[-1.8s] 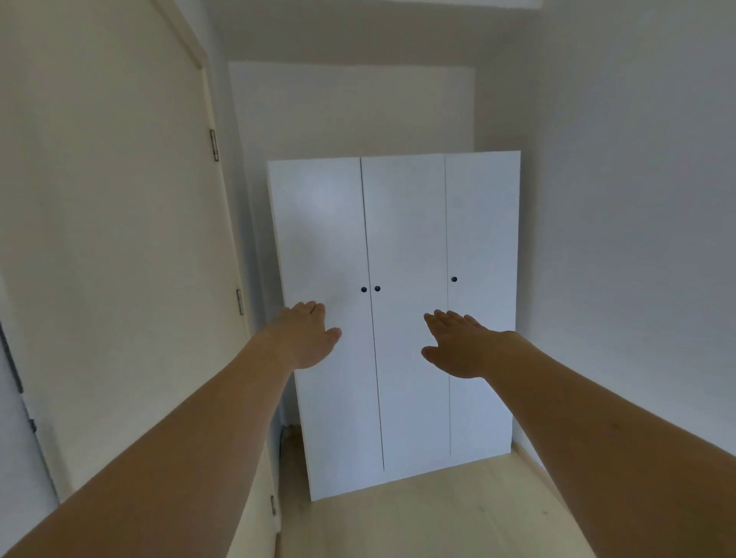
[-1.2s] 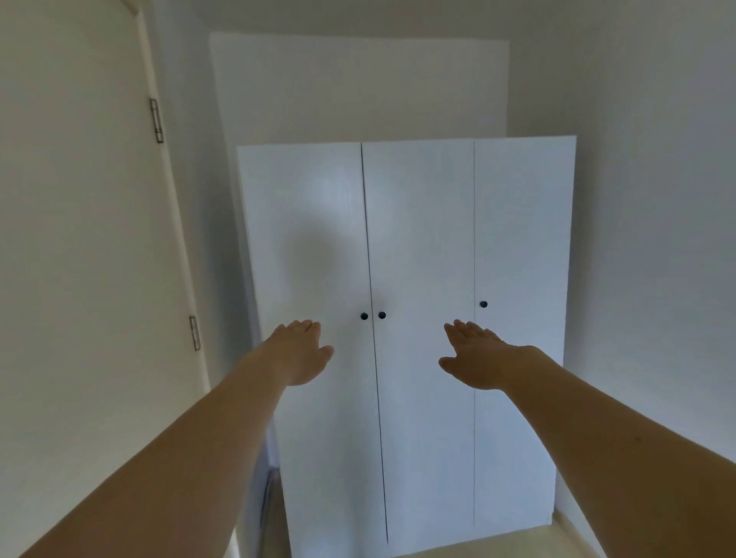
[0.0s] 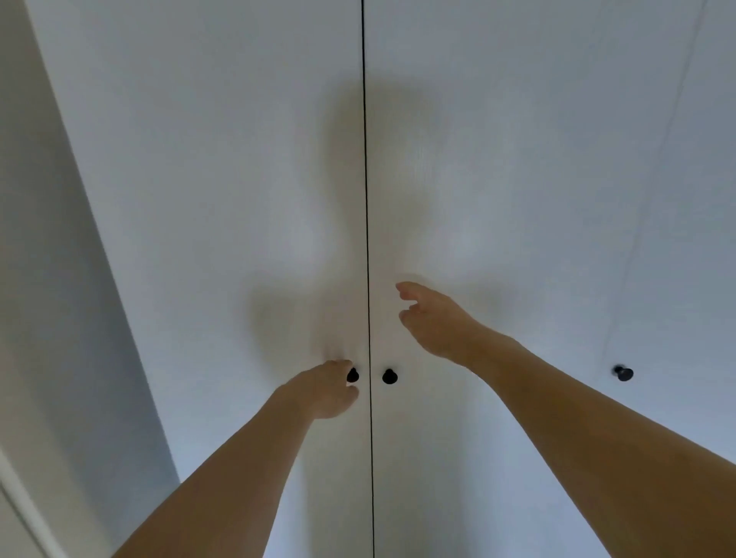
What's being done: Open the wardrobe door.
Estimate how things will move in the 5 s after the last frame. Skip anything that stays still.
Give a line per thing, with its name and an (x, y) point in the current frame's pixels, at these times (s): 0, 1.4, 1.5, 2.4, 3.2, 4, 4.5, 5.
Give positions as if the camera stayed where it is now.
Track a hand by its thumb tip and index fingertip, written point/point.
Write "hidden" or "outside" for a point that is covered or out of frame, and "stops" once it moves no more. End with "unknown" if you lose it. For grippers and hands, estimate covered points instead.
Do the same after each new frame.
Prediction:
white wardrobe door with black knob: (247, 311) (189, 396) (168, 407) (111, 429) (25, 382) stops
white wardrobe door with black knob: (495, 316) (495, 316) (495, 316) (495, 316) (495, 316) (479, 309) (534, 356) outside
left hand: (354, 385)/(354, 367) outside/(157, 524) outside outside (355, 355)/(328, 335) (369, 333)/(377, 346) (408, 399)/(405, 418) outside
right hand: (404, 311)/(394, 283) (133, 402)/(133, 304) (31, 439)/(5, 331) outside (363, 263)/(353, 217) (364, 260)/(373, 253) (398, 305)/(406, 287) (731, 427)/outside

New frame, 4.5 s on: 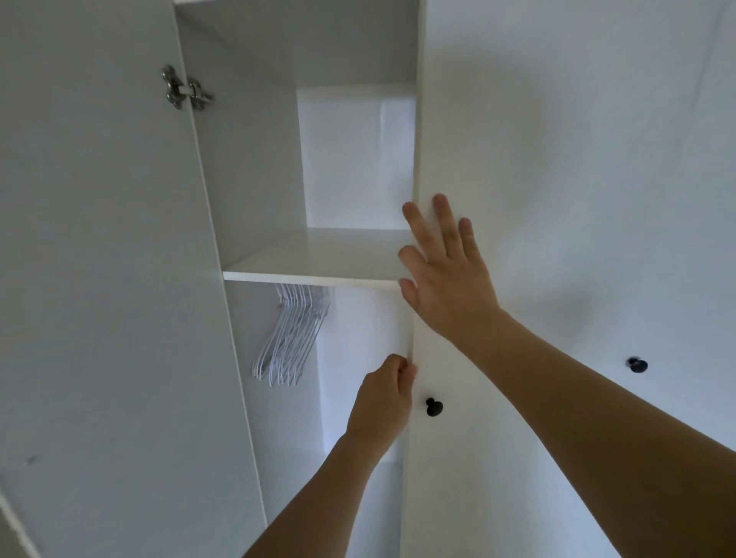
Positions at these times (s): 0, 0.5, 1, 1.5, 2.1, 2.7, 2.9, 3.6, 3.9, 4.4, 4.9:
white wardrobe door with black knob: (529, 334) outside outside outside outside outside outside stops
left hand: (413, 362)/(410, 379) (652, 548)/outside outside outside outside outside outside unknown
right hand: (409, 279)/(417, 264) (648, 378)/(663, 366) outside outside outside outside unknown

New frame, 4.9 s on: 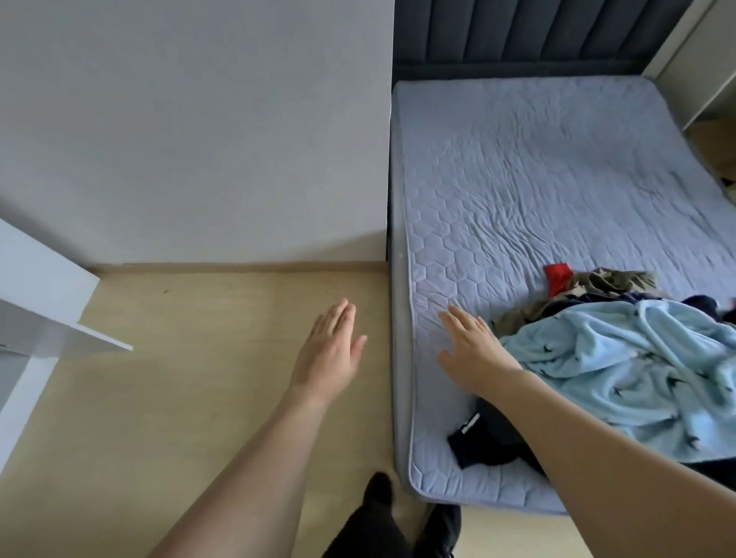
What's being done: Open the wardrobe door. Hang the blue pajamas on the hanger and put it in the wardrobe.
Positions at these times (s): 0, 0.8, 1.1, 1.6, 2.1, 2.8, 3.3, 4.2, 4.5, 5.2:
light blue fleece pajama top: (633, 370) (633, 370) (633, 370) (646, 389) (631, 398) (622, 363) (494, 362) outside outside outside
left hand: (363, 337)/(349, 320) (612, 353)/(587, 333) (689, 357)/(672, 347) outside (637, 376)/(629, 369) (651, 355)/(647, 347) unknown
right hand: (441, 345)/(438, 308) (727, 378)/(711, 348) outside (735, 329)/(716, 309) (679, 322)/(672, 320) (732, 268)/(716, 268) outside/(700, 146) unknown

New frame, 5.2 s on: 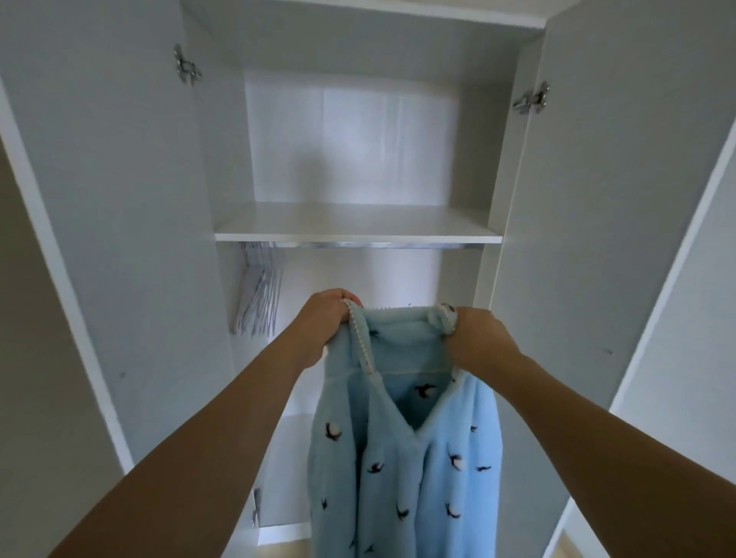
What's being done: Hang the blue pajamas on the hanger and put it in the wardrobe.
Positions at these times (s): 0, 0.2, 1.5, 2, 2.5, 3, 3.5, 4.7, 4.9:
light blue fleece pajama top: (405, 443) (388, 410) (334, 334) (330, 335) (349, 346) (386, 356) (402, 353) (405, 330) (414, 325)
white wire hanger: hidden hidden (276, 300) (277, 297) (295, 292) (326, 298) (364, 272) (393, 292) (396, 289)
left hand: (344, 313)/(361, 312) (335, 328)/(350, 322) (281, 298)/(282, 301) (275, 276)/(276, 280) (282, 292)/(287, 297) (319, 280)/(319, 291) (357, 255)/(355, 267) (376, 276)/(379, 284) (376, 268)/(377, 274)
right hand: (451, 336)/(446, 333) (423, 308)/(420, 309) (334, 291)/(339, 290) (335, 293)/(338, 293) (366, 294)/(366, 291) (393, 286)/(396, 285) (414, 282)/(416, 283) (401, 257)/(397, 259) (394, 259)/(392, 256)

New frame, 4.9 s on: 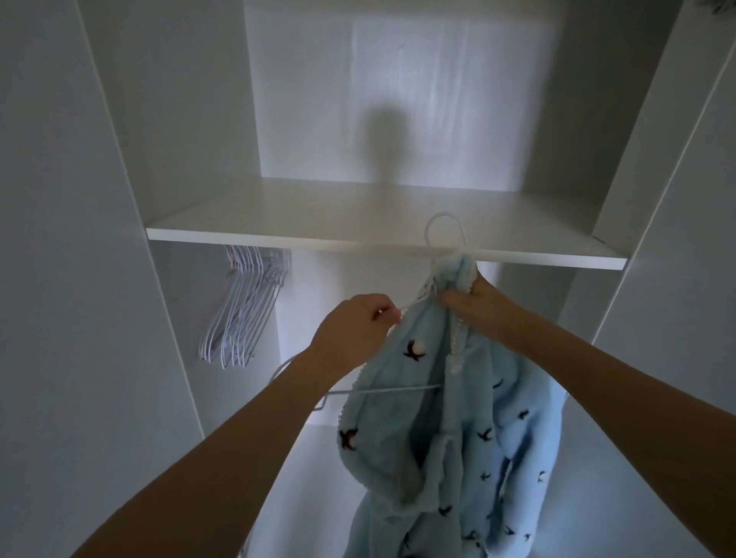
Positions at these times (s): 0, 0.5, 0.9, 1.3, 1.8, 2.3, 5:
light blue fleece pajama top: (454, 426) (488, 417) (492, 413) (455, 410) (410, 411) (401, 404) (444, 395)
white wire hanger: (428, 347) (460, 320) (493, 311) (498, 311) (430, 319) (409, 312) (442, 316)
left hand: (393, 307)/(395, 314) (414, 402)/(403, 379) (401, 359)/(409, 363) (363, 266)/(348, 281) (372, 304)/(375, 308) (363, 309)/(361, 313) (451, 321)/(442, 317)
right hand: (429, 289)/(428, 282) (463, 254)/(475, 253) (509, 246)/(522, 244) (508, 261)/(517, 261) (424, 272)/(429, 271) (405, 264)/(405, 266) (456, 392)/(456, 382)

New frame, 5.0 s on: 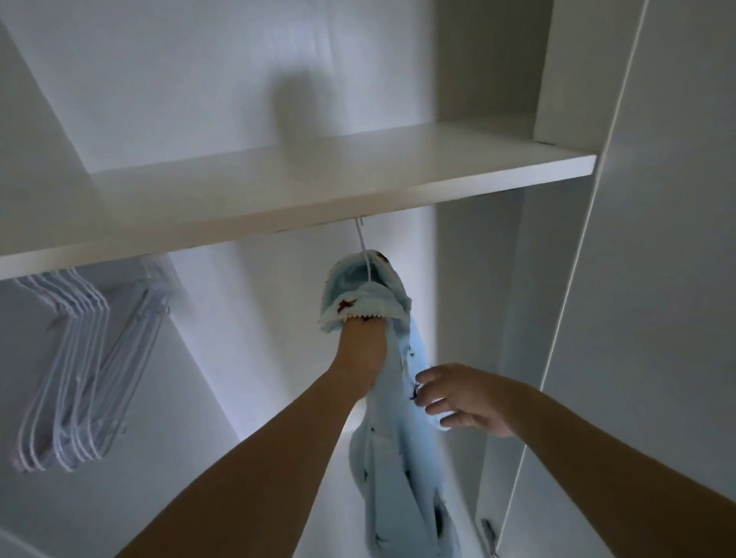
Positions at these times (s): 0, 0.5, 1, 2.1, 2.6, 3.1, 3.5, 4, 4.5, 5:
light blue fleece pajama top: (397, 414) (461, 404) (451, 380) (480, 373) (480, 365) (486, 367) (483, 367) (469, 361) stops
white wire hanger: (371, 301) (431, 289) (428, 270) (466, 260) (472, 261) (476, 272) (476, 275) (464, 268) stops
left hand: (384, 306)/(372, 302) (456, 297)/(452, 299) (451, 280)/(446, 283) (485, 268)/(477, 267) (491, 275)/(484, 274) (494, 282)/(499, 293) (492, 290)/(480, 304) (480, 307)/(470, 296) (577, 416)/(575, 373) outside
right hand: (412, 407)/(411, 388) (459, 374)/(453, 375) (470, 346)/(462, 345) unknown

